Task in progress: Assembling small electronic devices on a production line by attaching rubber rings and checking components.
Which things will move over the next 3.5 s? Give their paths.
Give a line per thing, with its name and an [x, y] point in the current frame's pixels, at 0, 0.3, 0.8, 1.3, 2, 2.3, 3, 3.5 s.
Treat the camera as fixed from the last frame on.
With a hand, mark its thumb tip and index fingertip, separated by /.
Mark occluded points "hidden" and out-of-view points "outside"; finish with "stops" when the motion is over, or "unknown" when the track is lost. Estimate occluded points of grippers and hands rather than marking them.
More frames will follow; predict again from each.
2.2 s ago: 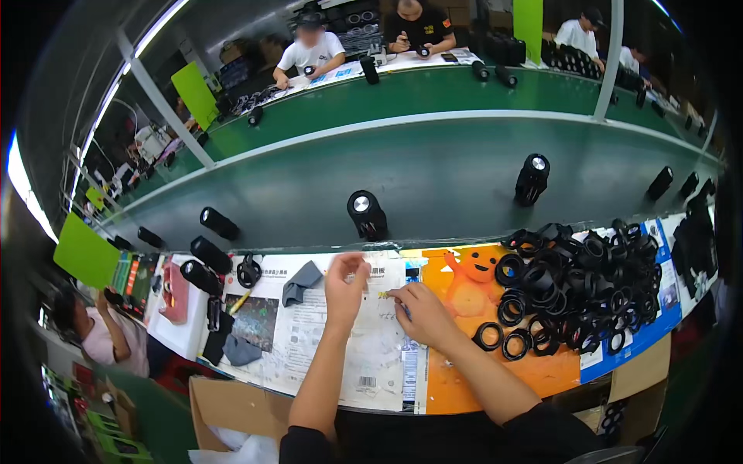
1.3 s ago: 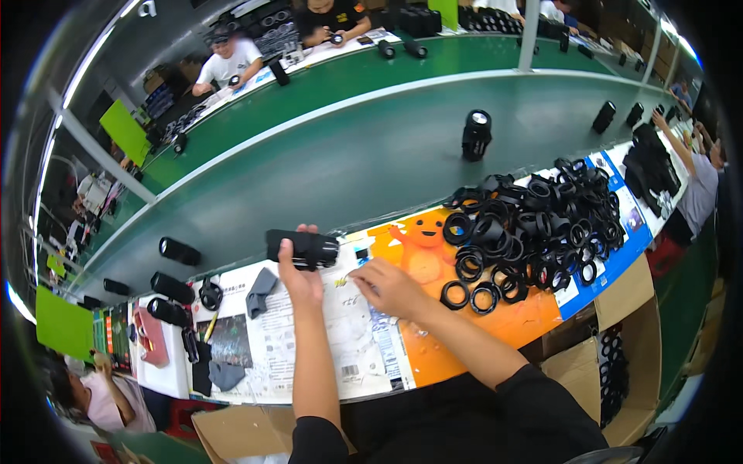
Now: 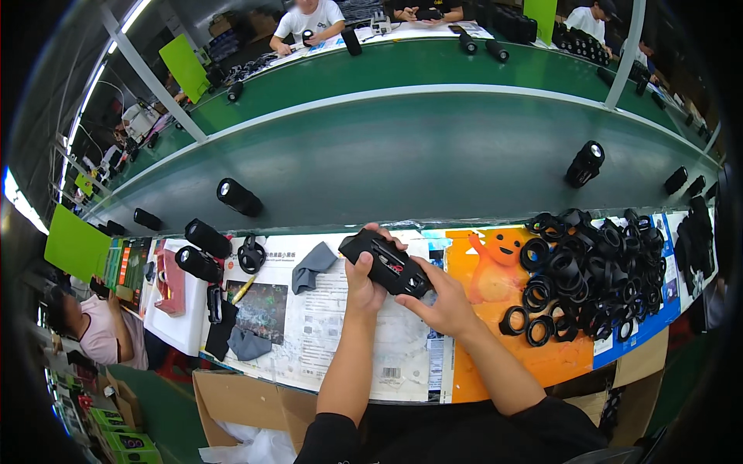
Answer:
black rubber ring: hidden hidden hidden hidden hidden hidden [523, 219] [446, 257]
left hand: [367, 253]/[375, 225] [362, 255]/[381, 229] [374, 261]/[390, 237] [383, 268]/[394, 239] [390, 263]/[393, 231] [388, 261]/[392, 234] [393, 255]/[402, 229] [390, 249]/[405, 230]
right hand: [397, 300]/[415, 255] [399, 299]/[411, 264] [399, 302]/[414, 260] [403, 301]/[412, 260] [402, 295]/[407, 259] [411, 287]/[415, 260] [525, 210]/[524, 205] [462, 261]/[457, 256]

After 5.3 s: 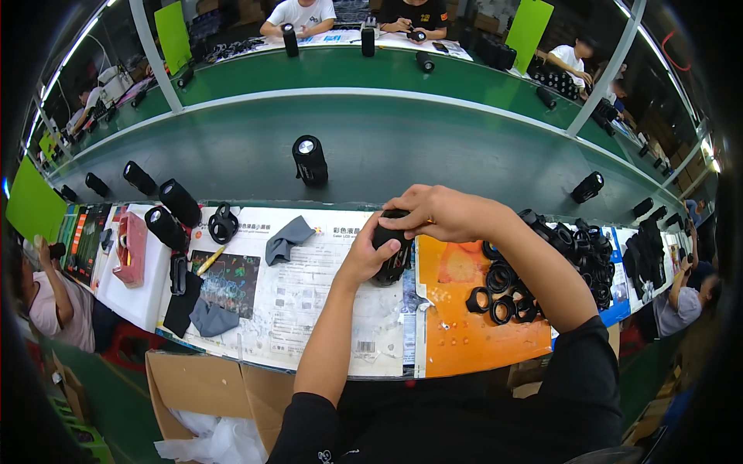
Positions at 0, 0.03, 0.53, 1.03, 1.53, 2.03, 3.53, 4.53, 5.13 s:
black cylindrical speaker: [392, 247] [392, 247] [403, 264] [406, 263] [413, 224] [445, 160] [542, 170] stops
black cylindrical speaker: [310, 161] [310, 161] [310, 161] [310, 161] [310, 161] [352, 161] [367, 243] [378, 244] [382, 248]
black rubber ring: [396, 217] [395, 216] [389, 211] [384, 207] [378, 203] [443, 153] hidden hidden hidden
left hand: [399, 240]/[396, 210] [400, 240]/[397, 209] [404, 247]/[393, 224] [413, 251]/[400, 222] [380, 213]/[383, 191] [368, 165]/[334, 144] [333, 232]/[358, 212] [362, 235]/[372, 216] [364, 234]/[373, 217]
right hand: [411, 233]/[380, 224] [411, 233]/[380, 224] [336, 228]/[346, 227] [355, 219]/[357, 225] [423, 224]/[397, 228] [429, 162]/[441, 135] [372, 283]/[384, 245] [378, 281]/[388, 244] [383, 282]/[390, 248]

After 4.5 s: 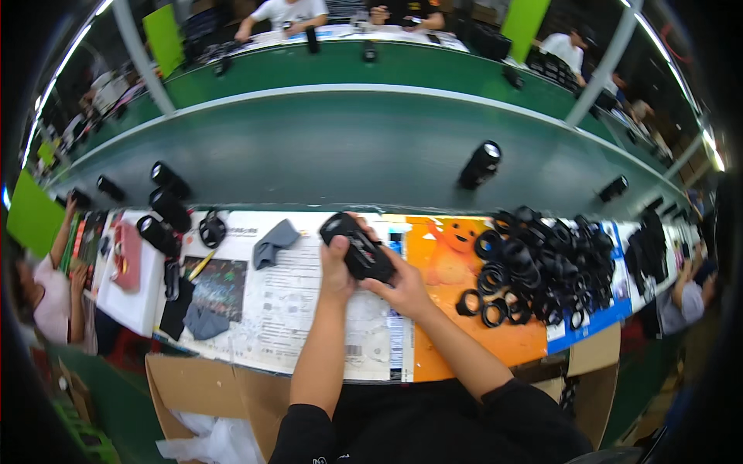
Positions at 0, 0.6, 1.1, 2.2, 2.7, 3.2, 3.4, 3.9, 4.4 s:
black cylindrical speaker: [358, 248] [380, 256] [362, 257] [364, 243] [358, 251] [351, 266] [343, 271] [371, 267] [377, 269]
black rubber ring: hidden hidden hidden hidden hidden [492, 225] [444, 230] [404, 246] [381, 226]
left hand: [342, 239]/[355, 217] [344, 238]/[356, 218] [332, 237]/[347, 213] [354, 240]/[365, 218] [336, 237]/[346, 225] [334, 219]/[365, 212] [347, 229]/[365, 215] [385, 256]/[379, 227] [391, 259]/[381, 232]
right hand: [363, 283]/[374, 245] [368, 284]/[376, 249] [364, 291]/[375, 251] [369, 286]/[377, 252] [393, 277]/[387, 261] [487, 233]/[485, 227] [455, 233]/[453, 222] [404, 257]/[408, 246] [392, 223]/[386, 224]

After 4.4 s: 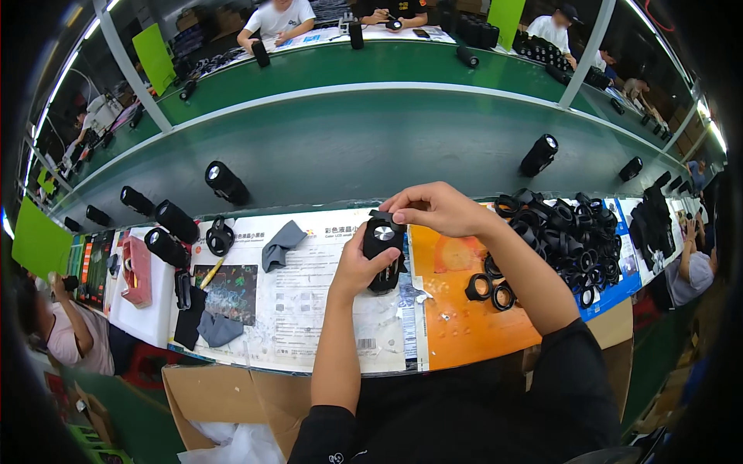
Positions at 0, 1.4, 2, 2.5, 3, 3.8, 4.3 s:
black cylindrical speaker: [384, 253] [392, 268] [383, 252] [365, 239] [371, 222] [386, 181] [414, 146]
black cylindrical speaker: [226, 183] [226, 183] [226, 183] [226, 183] [226, 183] [226, 183] [310, 157]
black rubber ring: [387, 218] hidden [385, 222] [351, 211] [342, 220] hidden hidden
left hand: [399, 250]/[387, 225] [410, 252]/[391, 225] [377, 224]/[383, 214] [327, 218]/[356, 206] [334, 235]/[339, 212] [343, 224]/[341, 210] [316, 173]/[285, 156]
right hand: [396, 214]/[391, 216] [334, 244]/[354, 250] [376, 171]/[363, 182] [400, 242]/[387, 235] [418, 207]/[394, 208] [391, 175]/[406, 151] [412, 151]/[417, 123]

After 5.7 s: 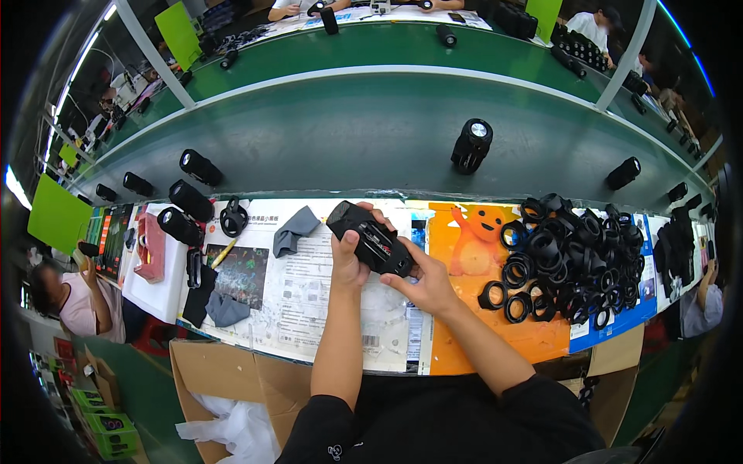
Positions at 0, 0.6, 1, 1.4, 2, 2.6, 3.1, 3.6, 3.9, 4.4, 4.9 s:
black cylindrical speaker: [370, 239] [373, 248] [396, 245] [407, 249] [377, 267] [375, 256] [380, 262] [379, 264] [379, 269] [384, 264] [393, 263]
black rubber ring: [514, 235] [514, 235] [514, 235] [514, 235] [514, 235] [444, 262] [427, 205] [407, 215] [404, 218] [405, 219] [409, 222]
left hand: [353, 233]/[369, 206] [371, 242]/[377, 214] [369, 238]/[373, 211] [368, 232]/[372, 209] [393, 235]/[386, 206] [386, 226]/[391, 205] [405, 237]/[399, 208] [422, 244]/[411, 214] [420, 243]/[411, 212] [427, 241]/[415, 212] [425, 252]/[414, 222]
right hand: [383, 279]/[395, 238] [387, 279]/[397, 239] [384, 277]/[393, 236] [393, 272]/[402, 233] [516, 229]/[518, 218] [451, 278]/[454, 265] [438, 211]/[434, 206] [418, 226]/[407, 211] [428, 232]/[393, 216] [426, 233]/[399, 224] [357, 233]/[365, 229]

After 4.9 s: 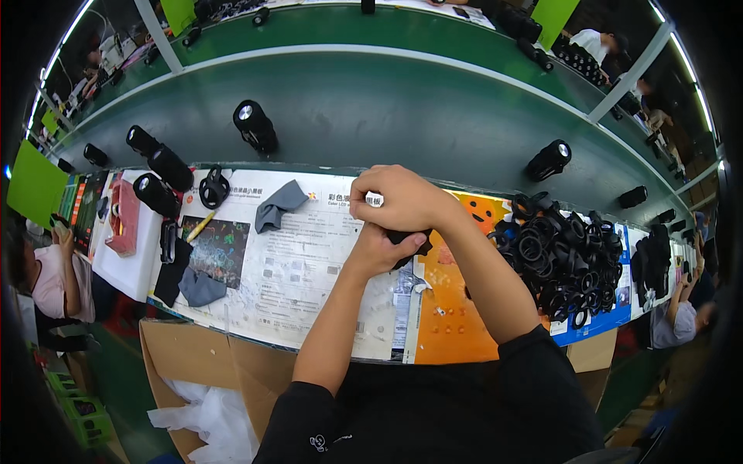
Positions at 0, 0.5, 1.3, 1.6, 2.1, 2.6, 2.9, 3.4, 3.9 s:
black cylindrical speaker: [406, 244] [421, 242] [461, 129] [470, 131] [528, 143] stops
black cylindrical speaker: [255, 128] [255, 128] [255, 128] [292, 122] [421, 170] [416, 215] [403, 213] [401, 214] [407, 218]
black rubber ring: [411, 201] [411, 205] [462, 120] [470, 119] hidden hidden hidden hidden hidden
left hand: [422, 236]/[409, 206] [427, 224]/[413, 186] [300, 143]/[276, 133] [299, 122]/[260, 107] [377, 153]/[355, 153] [370, 188]/[379, 173] [352, 191]/[360, 171] [336, 208]/[369, 177] [368, 213]/[380, 184]
right hand: [355, 211]/[362, 208] [410, 154]/[406, 158] [448, 127]/[461, 103] [458, 130]/[470, 104] [396, 217]/[424, 163] [391, 236]/[396, 211] [379, 249]/[395, 209] [381, 253]/[393, 214] [389, 251]/[391, 217]

